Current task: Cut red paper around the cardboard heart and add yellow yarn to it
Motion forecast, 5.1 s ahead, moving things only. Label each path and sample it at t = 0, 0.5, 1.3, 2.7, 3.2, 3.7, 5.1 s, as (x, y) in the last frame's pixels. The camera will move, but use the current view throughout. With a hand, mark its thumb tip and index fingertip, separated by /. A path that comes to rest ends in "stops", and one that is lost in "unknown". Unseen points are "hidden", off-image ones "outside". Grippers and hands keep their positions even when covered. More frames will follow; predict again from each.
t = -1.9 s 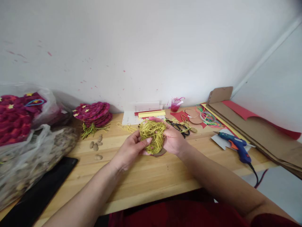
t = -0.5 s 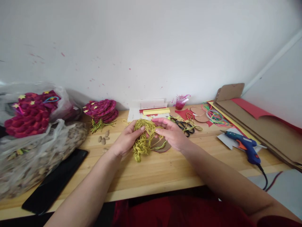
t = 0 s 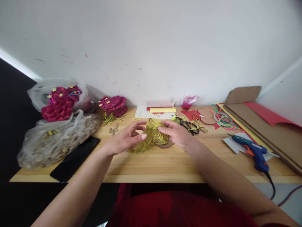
yellow-green yarn bundle: (151, 134) (151, 134) (126, 125) (94, 131) (102, 127) (110, 124) (153, 137)
left hand: (148, 135)/(149, 123) (149, 141)/(147, 133) (122, 114)/(130, 110) (85, 116)/(102, 111) unknown
right hand: (157, 129)/(155, 127) (158, 134)/(152, 128) (144, 144)/(142, 138) (236, 125)/(230, 107) outside unknown

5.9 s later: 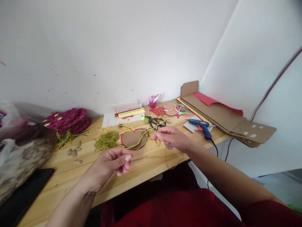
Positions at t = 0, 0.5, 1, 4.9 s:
left hand: (132, 156)/(131, 161) (127, 148)/(128, 150) (121, 146)/(122, 148) (115, 151)/(116, 157)
right hand: (155, 134)/(155, 140) (155, 140)/(153, 143) (165, 109)/(164, 110) (119, 156)/(121, 160)

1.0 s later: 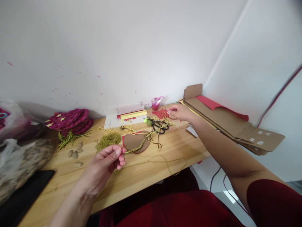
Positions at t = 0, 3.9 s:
left hand: (122, 150)/(124, 152) (117, 157)/(117, 162)
right hand: (167, 111)/(166, 112) (120, 161)/(123, 164)

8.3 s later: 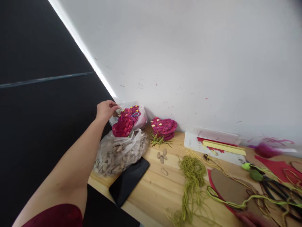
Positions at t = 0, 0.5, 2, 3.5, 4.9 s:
small orange and brown cardboard piece: hidden (114, 94) (268, 192) (263, 195) (245, 202)
left hand: (119, 107)/(118, 106) (116, 97)/(116, 99) (264, 201)/(256, 191) (279, 222)/(262, 189) (264, 211)/(245, 188)

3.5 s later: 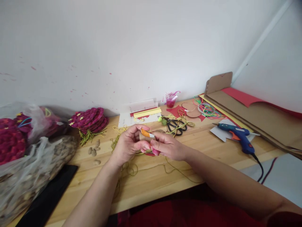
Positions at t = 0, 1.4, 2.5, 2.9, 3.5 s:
small orange and brown cardboard piece: (147, 134) (146, 145) (148, 142) (150, 143) (151, 145)
left hand: (152, 145)/(149, 130) (152, 143)/(148, 135) (149, 136)/(144, 136) (150, 138)/(146, 138) (151, 142)/(151, 141)
right hand: (149, 142)/(150, 148) (148, 148)/(152, 140) (148, 138)/(152, 144) (150, 137)/(158, 146) (151, 140)/(162, 146)

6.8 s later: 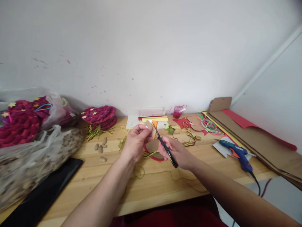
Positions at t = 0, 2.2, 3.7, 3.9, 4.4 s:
black-handled scissors: (166, 148) (166, 152) (166, 159) (167, 160) (176, 170)
small orange and brown cardboard piece: (151, 126) (152, 133) (154, 139) (159, 141) (161, 150)
left hand: (154, 127)/(146, 130) (155, 129)/(148, 131) (160, 134)/(150, 135) (163, 137)/(153, 139) (165, 144)/(155, 142)
right hand: (156, 150)/(166, 150) (154, 149)/(163, 156) (153, 151)/(166, 163) (154, 154)/(168, 165) (161, 161)/(172, 174)

